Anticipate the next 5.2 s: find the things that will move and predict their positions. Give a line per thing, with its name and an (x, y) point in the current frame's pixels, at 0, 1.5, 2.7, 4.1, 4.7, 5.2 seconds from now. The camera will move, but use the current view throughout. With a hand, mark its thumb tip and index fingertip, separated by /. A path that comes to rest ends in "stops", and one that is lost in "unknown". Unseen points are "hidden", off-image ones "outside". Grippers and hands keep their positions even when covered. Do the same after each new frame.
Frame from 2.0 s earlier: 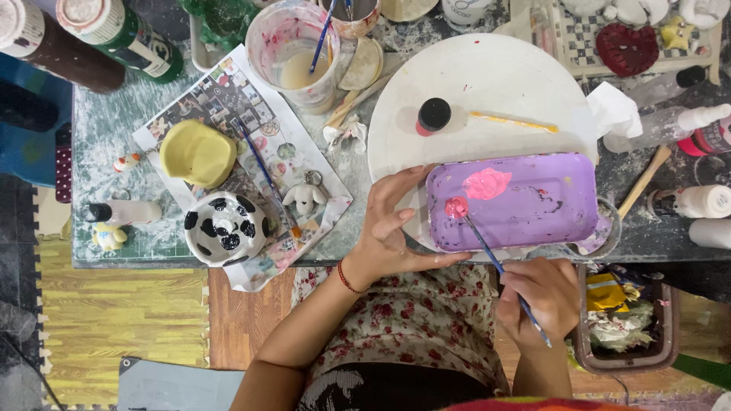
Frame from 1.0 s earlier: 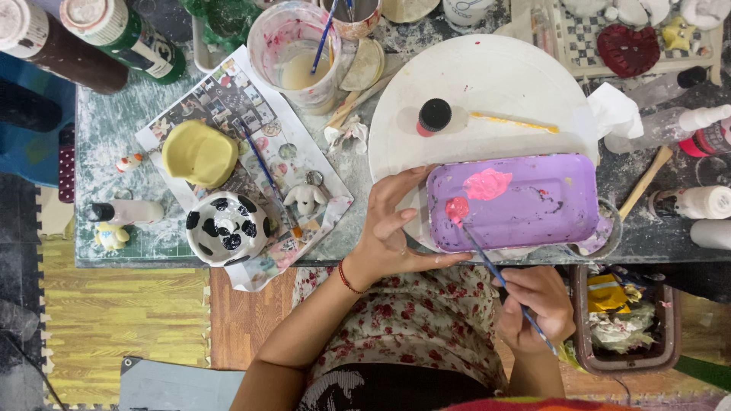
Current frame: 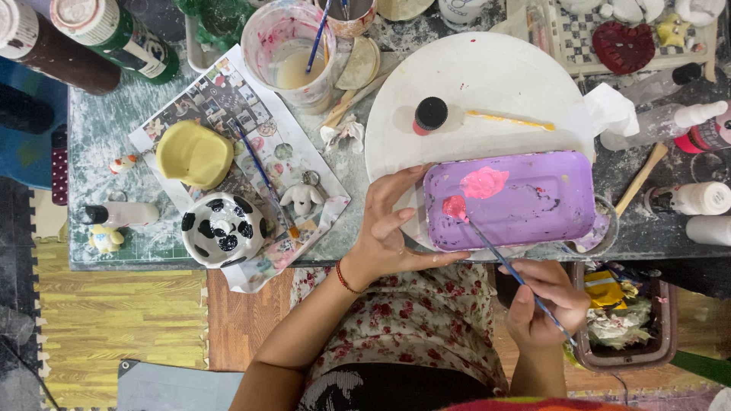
blue paintbrush: (517, 279) (531, 238) (528, 218) (527, 239) stops
right hand: (521, 288)/(548, 282) (548, 250)/(553, 236) (544, 225)/(547, 217) (547, 248)/(560, 247) (544, 245)/(554, 238) (543, 246)/(555, 239)

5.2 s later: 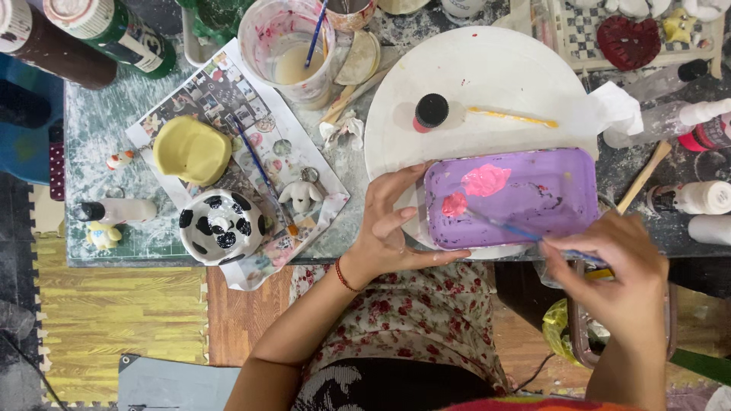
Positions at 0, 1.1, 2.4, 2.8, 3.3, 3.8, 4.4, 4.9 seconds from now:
blue paintbrush: (530, 235) (525, 236) (528, 234) (519, 227) (508, 220) stops
white plastic bottle: (710, 228) (710, 228) (710, 228) (710, 228) (712, 223) (726, 263) (707, 230) (698, 224)
left hand: (462, 253)/(416, 206) (462, 253)/(416, 206) (468, 267)/(419, 206) (571, 273)/(618, 248) (670, 262)/(728, 223) (688, 285)/outside (661, 240)/(683, 227) (617, 165)/(642, 150)
right hand: (545, 246)/(557, 239) (536, 243)/(547, 236) (541, 243)/(554, 232) (682, 239)/(711, 234) outside outside (697, 234)/outside (702, 171)/outside

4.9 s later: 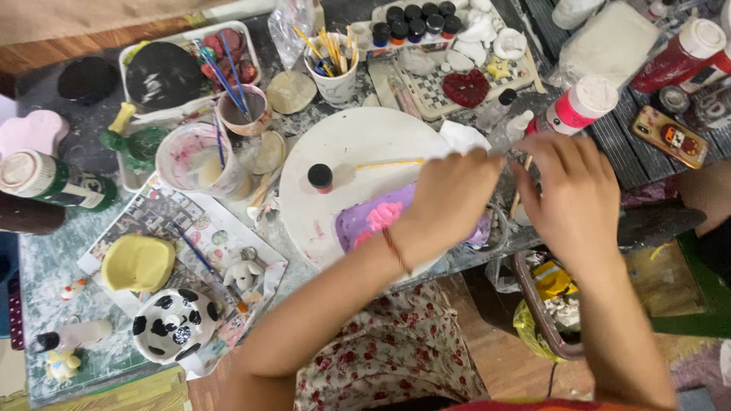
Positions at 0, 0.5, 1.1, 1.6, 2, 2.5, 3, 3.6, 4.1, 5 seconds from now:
small jar of white paint: hidden hidden (436, 12) (391, 200) (350, 238) (327, 273) (301, 250) (321, 252) (311, 253) (271, 265)
black jar lid: hidden hidden hidden (403, 192) (365, 225) (369, 165) (364, 167) (364, 167) (364, 167) hidden
paint-stained pale yellow stick: (388, 163) (388, 163) (388, 163) (388, 163) (388, 163) (388, 163) (384, 174) (410, 191) (391, 183) hidden
left hand: (474, 186)/(486, 171) (408, 37)/(405, 23) (418, 31)/(408, 3) (408, 226)/(405, 198) (358, 258)/(354, 232) (348, 273)/(335, 260) (313, 256)/(291, 238) (332, 265)/(315, 240) (322, 263)/(301, 240) (284, 275)/(262, 260)
right hand: (523, 175)/(528, 153) (426, 49)/(436, 23) outside/(453, 4) (397, 221)/(381, 184) (377, 244)/(357, 214) (377, 181)/(376, 162) (391, 188)/(389, 175) (407, 199)/(399, 193) (392, 189)/(386, 177) (238, 153)/(240, 154)

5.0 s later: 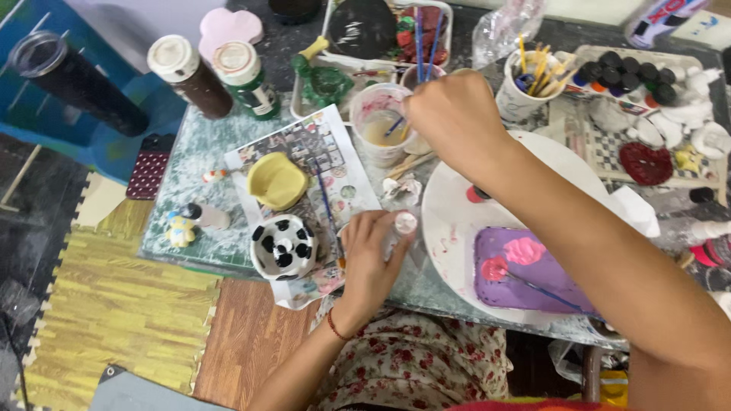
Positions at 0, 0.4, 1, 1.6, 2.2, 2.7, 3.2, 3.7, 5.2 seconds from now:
bright yellow sculpting tool: (405, 129) (417, 124) (441, 112) (437, 149) (434, 117) (394, 129) (379, 124) (386, 143) (390, 138)
crumpled paint-stained tissue: (401, 188) (401, 188) (406, 179) (385, 171) (375, 174) (361, 175) (359, 175) (359, 176) (346, 175)
pink-stained plastic water cup: (383, 120) (383, 120) (383, 120) (383, 120) (383, 120) (383, 120) (383, 120) (395, 133) (389, 124)
left hand: (409, 239)/(399, 215) (400, 250)/(402, 212) (390, 200)/(396, 179) (374, 182)/(384, 175) (372, 184)/(380, 171) (357, 189)/(362, 179) (355, 186)/(361, 177) (355, 188)/(360, 177) (343, 187)/(337, 176)
right hand: (431, 112)/(432, 114) (413, 113)/(414, 109) (490, 121)/(495, 117) (485, 164)/(493, 153) (467, 128)/(478, 122) (404, 131)/(390, 126) (378, 108)/(378, 103) (401, 103)/(392, 94) (409, 122)/(405, 105)

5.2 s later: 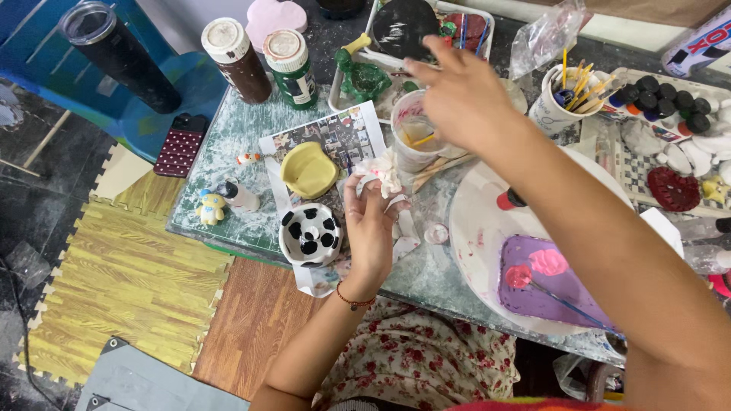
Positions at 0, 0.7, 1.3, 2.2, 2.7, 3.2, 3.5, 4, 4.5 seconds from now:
bright yellow sculpting tool: (425, 140) (444, 193) (488, 258) (501, 282) (507, 296) (513, 291) (510, 294) (556, 289) (536, 317)
crumpled paint-stained tissue: (379, 172) (463, 192) (494, 253) (490, 252) (452, 222) (493, 265) (474, 246) (439, 198) (445, 205)
left hand: (375, 184)/(369, 173) (455, 217)/(461, 199) (495, 274)/(494, 255) (492, 270)/(494, 252) (463, 236)/(463, 220) (493, 291)/(498, 270) (480, 263)/(488, 243) (423, 209)/(420, 169) (444, 245)/(442, 225)
right hand: (446, 126)/(444, 110) (495, 226)/(496, 209) (524, 279)/(536, 273) (508, 300)/(502, 286) (515, 317)/(502, 307) (516, 305)/(523, 290) (514, 310)/(521, 293) (560, 306)/(577, 304) (554, 326)/(557, 324)

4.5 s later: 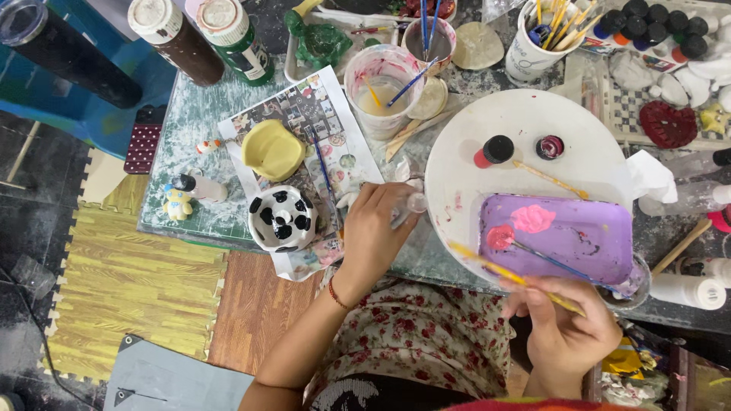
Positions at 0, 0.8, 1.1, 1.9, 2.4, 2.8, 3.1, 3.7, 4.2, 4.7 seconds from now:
small jar of white paint: (416, 202) (443, 244) (448, 244) (447, 242) (445, 243) (448, 248) (444, 241) (464, 249) stops
bright yellow sculpting tool: (516, 279) (489, 288) (488, 287) (481, 285) (511, 297) (542, 305) (578, 305) (567, 293) (578, 327) (528, 309)
left hand: (416, 215)/(411, 195) (440, 255)/(441, 227) (444, 256)/(447, 227) (450, 255)/(449, 226) (447, 259)/(448, 227) (445, 266)/(451, 231) (448, 256)/(451, 223) (459, 266)/(466, 232) stops
right hand: (533, 287)/(537, 284) (493, 296)/(504, 285) (489, 299)/(492, 286) (480, 298)/(488, 285) (520, 304)/(527, 297) (567, 317)/(577, 315) (601, 320)/(619, 318) (579, 307)/(605, 317) (599, 340)/(619, 346) (533, 325)/(554, 316)

